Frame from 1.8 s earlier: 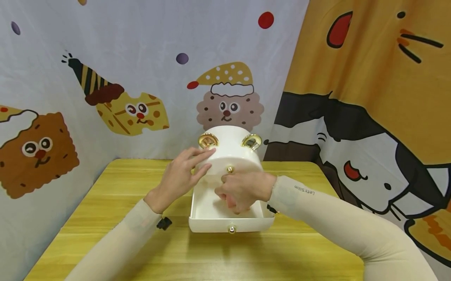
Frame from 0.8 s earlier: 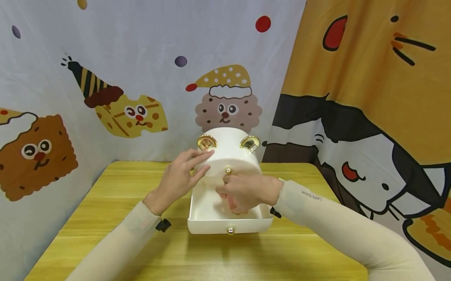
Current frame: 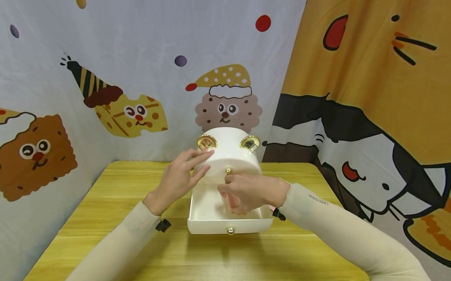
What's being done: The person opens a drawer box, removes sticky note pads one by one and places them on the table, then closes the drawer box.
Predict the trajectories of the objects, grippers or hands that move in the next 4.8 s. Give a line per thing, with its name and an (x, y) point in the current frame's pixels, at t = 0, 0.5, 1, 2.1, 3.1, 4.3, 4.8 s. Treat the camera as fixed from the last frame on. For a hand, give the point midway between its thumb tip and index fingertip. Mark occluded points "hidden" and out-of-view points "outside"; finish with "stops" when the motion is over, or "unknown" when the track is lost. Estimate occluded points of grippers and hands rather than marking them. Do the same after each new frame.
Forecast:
pink sticky note pad: (232, 201) (233, 200) (233, 197) (238, 191) (247, 185) (262, 181) (268, 181)
right hand: (231, 205) (231, 205) (233, 203) (237, 197) (243, 190) (258, 183) (265, 181)

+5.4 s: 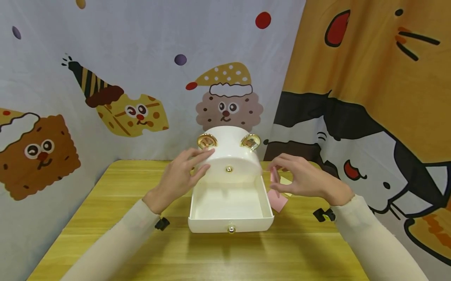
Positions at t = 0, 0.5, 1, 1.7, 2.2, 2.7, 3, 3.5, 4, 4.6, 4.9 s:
pink sticky note pad: (275, 180) (279, 178) (283, 180) (289, 182) (293, 183) (297, 186) (300, 188) (303, 193) (307, 197) stops
right hand: (272, 181) (275, 180) (280, 180) (285, 181) (288, 183) (291, 186) (294, 187) (297, 191) (300, 195) stops

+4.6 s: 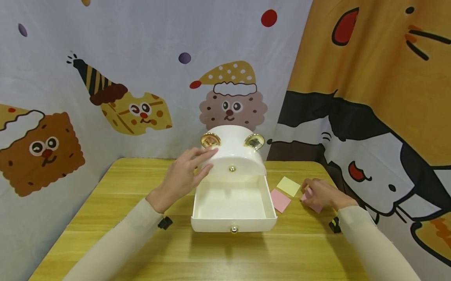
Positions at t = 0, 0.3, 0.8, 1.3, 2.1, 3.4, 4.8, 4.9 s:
right hand: (305, 197) (303, 196) (304, 196) (304, 197) (302, 189) (294, 188) (277, 196) (275, 197)

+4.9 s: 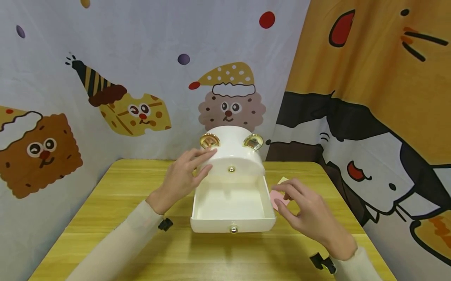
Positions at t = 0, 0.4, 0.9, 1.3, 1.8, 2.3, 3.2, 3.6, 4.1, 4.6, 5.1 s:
right hand: (274, 197) (265, 204) (257, 213) (252, 219) (245, 226) (238, 230) (233, 234) (233, 234) (233, 232) (234, 228) (235, 221)

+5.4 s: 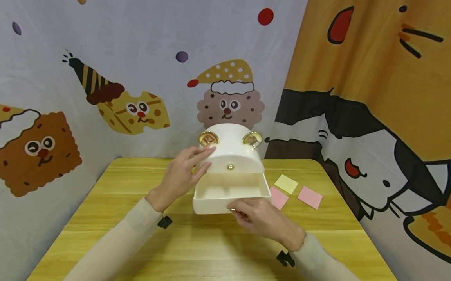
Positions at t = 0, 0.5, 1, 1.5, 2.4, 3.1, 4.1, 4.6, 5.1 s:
white rectangular drawer with gold knob: (232, 195) (231, 191) (231, 187) (231, 186) (230, 183) stops
right hand: (234, 214) (233, 206) (231, 198) (231, 195) (230, 190) (229, 186) (229, 191) (229, 196) (230, 198)

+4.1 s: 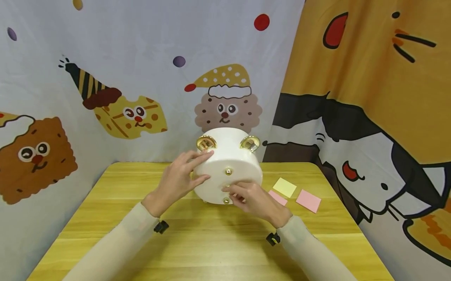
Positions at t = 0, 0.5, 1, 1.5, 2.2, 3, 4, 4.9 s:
right hand: (227, 195) (227, 200) (228, 202) (228, 204) (227, 205) (227, 205) (227, 207) (226, 214)

